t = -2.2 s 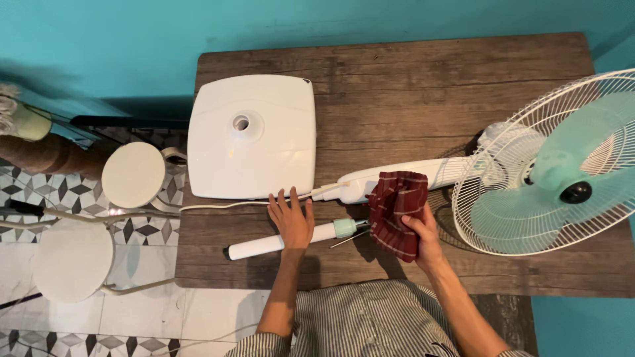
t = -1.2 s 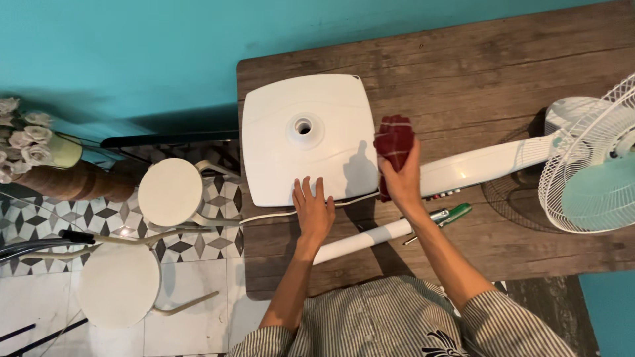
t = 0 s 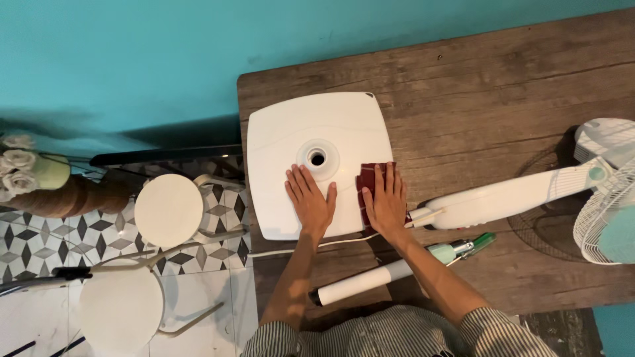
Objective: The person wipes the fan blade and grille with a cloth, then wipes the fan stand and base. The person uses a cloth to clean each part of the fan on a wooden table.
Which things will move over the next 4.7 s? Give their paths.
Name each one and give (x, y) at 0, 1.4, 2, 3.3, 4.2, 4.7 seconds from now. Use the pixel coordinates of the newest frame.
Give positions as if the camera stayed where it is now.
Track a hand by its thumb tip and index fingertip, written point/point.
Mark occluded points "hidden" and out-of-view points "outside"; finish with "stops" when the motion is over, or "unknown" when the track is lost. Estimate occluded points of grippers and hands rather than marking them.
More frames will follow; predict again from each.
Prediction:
dark red checked cloth: (379, 190) (369, 115) (378, 128) (368, 132) (383, 168) (356, 192)
left hand: (333, 183)/(302, 166) (339, 181)/(308, 162) (338, 181)/(307, 162) (333, 178)/(307, 161) (319, 184)/(312, 165) (334, 189)/(322, 171)
right hand: (366, 189)/(380, 166) (349, 112)/(357, 96) (370, 124)/(377, 105) (345, 133)/(351, 111) (361, 170)/(372, 144) (343, 203)/(342, 176)

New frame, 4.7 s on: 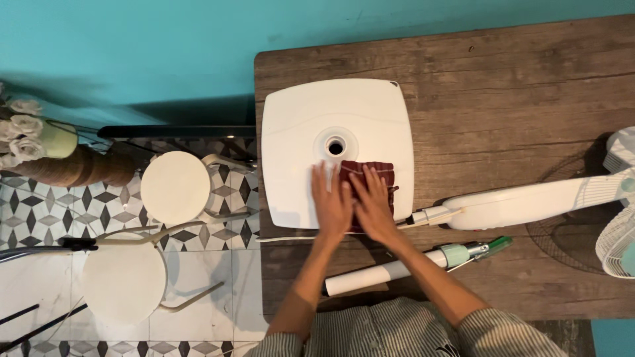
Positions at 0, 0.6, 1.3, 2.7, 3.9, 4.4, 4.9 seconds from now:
dark red checked cloth: (367, 188) (378, 185) (341, 189) (311, 160) (313, 130) (310, 107) (282, 123)
left hand: (345, 183)/(334, 164) (396, 201)/(389, 169) (363, 190)/(338, 169) (323, 154)/(313, 134) (329, 123)/(327, 107) (323, 96)/(317, 81) (289, 112)/(277, 101)
right hand: (353, 198)/(354, 171) (410, 179)/(409, 163) (386, 172)/(383, 159) (373, 170)/(378, 148) stops

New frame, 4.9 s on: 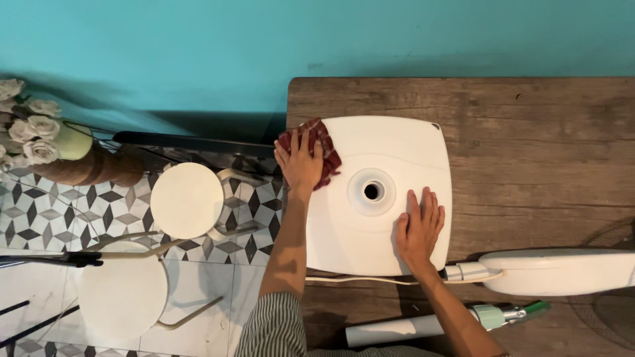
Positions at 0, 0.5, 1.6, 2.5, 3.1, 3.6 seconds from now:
dark red checked cloth: (310, 153) (315, 190) (368, 141) (313, 195) (322, 184) (317, 206)
left hand: (319, 143)/(306, 129) (324, 185)/(313, 166) (386, 141)/(382, 118) (323, 193)/(310, 173) (335, 182)/(324, 158) (330, 204)/(316, 183)

